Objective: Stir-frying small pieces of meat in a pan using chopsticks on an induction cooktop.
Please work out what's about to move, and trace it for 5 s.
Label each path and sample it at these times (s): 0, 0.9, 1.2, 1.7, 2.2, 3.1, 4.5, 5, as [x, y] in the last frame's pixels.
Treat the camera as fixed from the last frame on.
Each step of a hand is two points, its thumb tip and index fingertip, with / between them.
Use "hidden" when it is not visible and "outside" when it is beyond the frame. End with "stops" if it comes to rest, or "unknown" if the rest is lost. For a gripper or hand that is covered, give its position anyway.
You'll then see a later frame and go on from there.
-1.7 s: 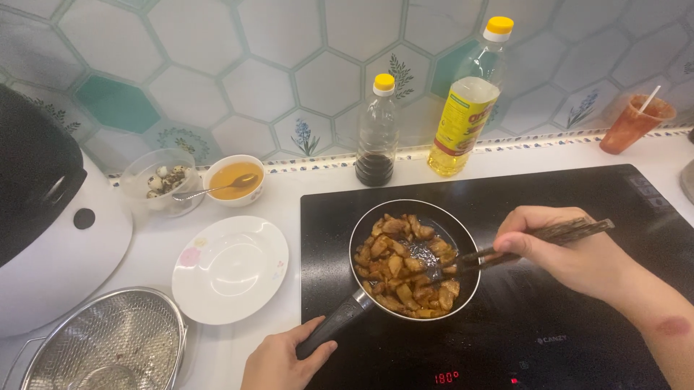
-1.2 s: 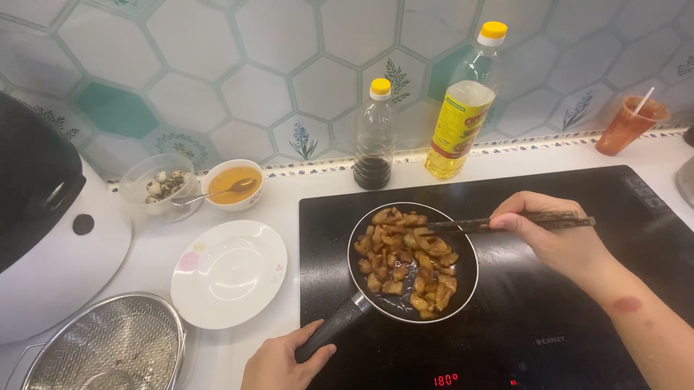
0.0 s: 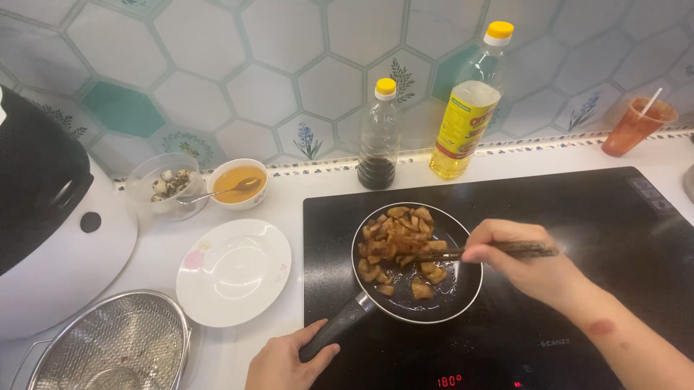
dark wooden chopsticks: [483, 255] [506, 212] [496, 233] [484, 224] [449, 249] [451, 257] [517, 250] [502, 227]
browned meat pieces: [400, 249] [409, 273] [410, 277] [413, 273] [413, 277] [416, 273] [411, 269] [414, 259]
right hand: [468, 260]/[471, 258] [498, 196]/[493, 207] [486, 212]/[488, 226] [473, 215]/[471, 221] [447, 226]/[444, 239] [443, 252]/[444, 259] [509, 231]/[509, 242] [494, 226]/[493, 229]

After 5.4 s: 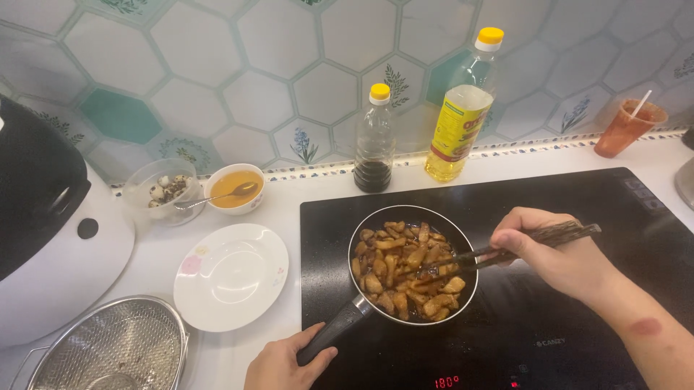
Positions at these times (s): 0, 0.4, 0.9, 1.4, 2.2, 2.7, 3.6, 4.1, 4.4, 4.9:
dark wooden chopsticks: [507, 251] [513, 226] [517, 254] [466, 279] [495, 248] [496, 214] [484, 213] [439, 254] [509, 219] [478, 236]
right hand: [495, 237]/[494, 246] [505, 219]/[501, 225] [501, 213]/[510, 244] [460, 258]/[464, 270] [490, 219]/[489, 236] [485, 202]/[483, 208] [473, 200]/[470, 206] [441, 234]/[440, 243] [496, 211]/[497, 214] [468, 228]/[474, 230]

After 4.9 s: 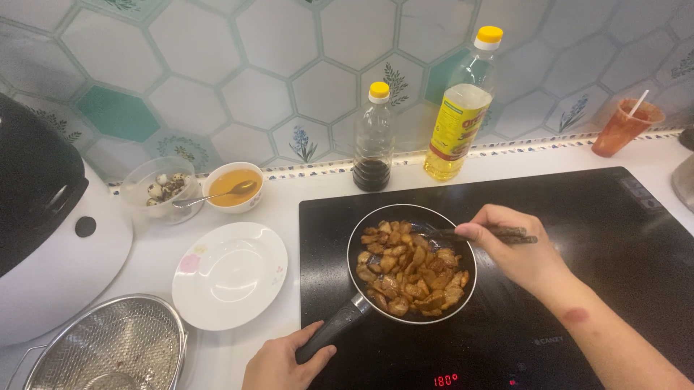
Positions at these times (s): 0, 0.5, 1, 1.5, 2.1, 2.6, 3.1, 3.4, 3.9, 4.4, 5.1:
dark wooden chopsticks: [477, 235] [478, 253] [483, 248] [498, 230] [442, 279] [455, 226] [480, 233] [483, 243] [465, 246] [499, 234] [464, 281]
browned meat pieces: [411, 269] [397, 273] [390, 272] [400, 260] [401, 272] [411, 267] [411, 267] [410, 270] [404, 277] [408, 270] [402, 261]
right hand: [467, 226]/[473, 228] [466, 236]/[471, 248] [476, 229]/[477, 247] [485, 232]/[487, 232] [439, 278]/[443, 279] [454, 213]/[455, 220] [465, 224]/[461, 230] [478, 231]/[483, 238] [455, 237]/[456, 241] [486, 221]/[482, 231] [462, 269]/[467, 269]

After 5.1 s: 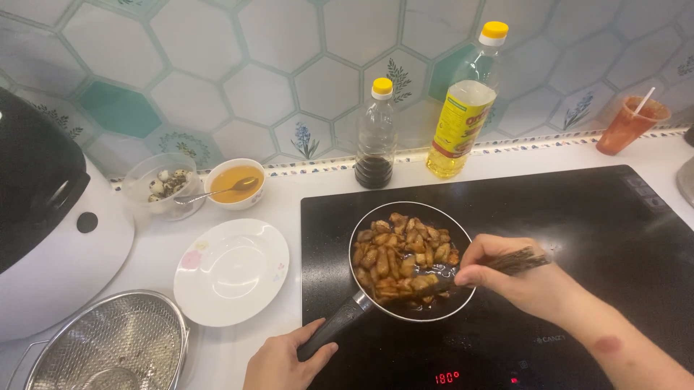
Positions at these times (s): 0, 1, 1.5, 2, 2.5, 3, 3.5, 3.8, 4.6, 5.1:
dark wooden chopsticks: [466, 278] [467, 231] [489, 215] [477, 252] [485, 238] [484, 239] [515, 256] [493, 231] [442, 237] [479, 238]
browned meat pieces: [403, 259] [412, 264] [417, 268] [412, 274] [410, 270] [412, 264] [409, 266] [409, 257] [412, 267] [408, 276]
right hand: [464, 267]/[470, 267] [460, 214]/[455, 222] [473, 202]/[467, 210] [472, 231]/[474, 240] [482, 225]/[487, 230] [481, 241]/[481, 240] [505, 236]/[506, 247] [488, 227]/[486, 231] [437, 228]/[438, 234] [471, 225]/[473, 234]

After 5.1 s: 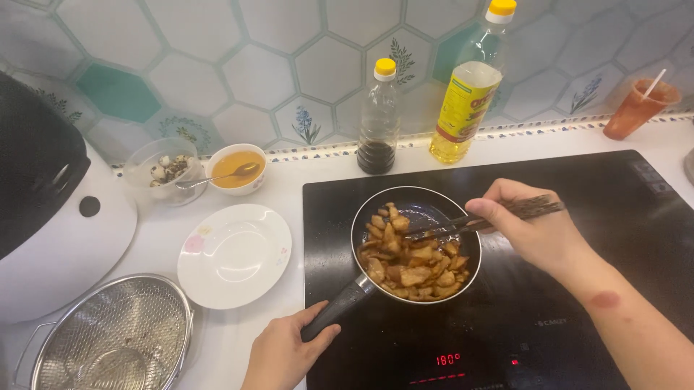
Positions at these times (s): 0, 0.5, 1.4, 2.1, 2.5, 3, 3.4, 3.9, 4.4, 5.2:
dark wooden chopsticks: [483, 220] [492, 198] [487, 197] [489, 211] [499, 225] [517, 206] [513, 251] [505, 213] [487, 252] [446, 243]
browned meat pieces: [410, 258] [415, 250] [419, 248] [417, 238] [408, 250] [412, 244] [406, 245] [413, 237] [412, 238] [410, 247]
right hand: [475, 207]/[476, 216] [481, 191]/[479, 194] [482, 188]/[478, 196] [491, 203]/[486, 210] [493, 209]/[490, 221] [512, 193]/[507, 202] [502, 224]/[505, 240] [508, 203]/[506, 208] [488, 240]/[486, 244] [457, 236]/[453, 239]

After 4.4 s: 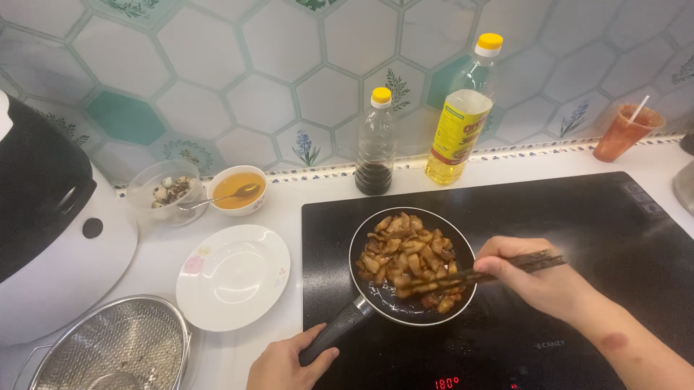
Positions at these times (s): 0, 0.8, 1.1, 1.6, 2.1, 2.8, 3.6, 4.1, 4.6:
dark wooden chopsticks: [483, 274] [443, 265] [482, 218] [454, 242] [467, 242] [463, 244] [485, 242] [469, 258] [503, 219]
browned meat pieces: [409, 260] [407, 269] [411, 267] [411, 278] [409, 273] [415, 271] [413, 270] [414, 258] [416, 257]
right hand: [483, 263]/[481, 266] [453, 258]/[449, 261] [469, 208]/[464, 213] [448, 223]/[449, 238] [460, 222]/[460, 237] [458, 229]/[458, 238] [477, 230]/[483, 240] [470, 253]/[466, 257] [494, 208]/[488, 215]

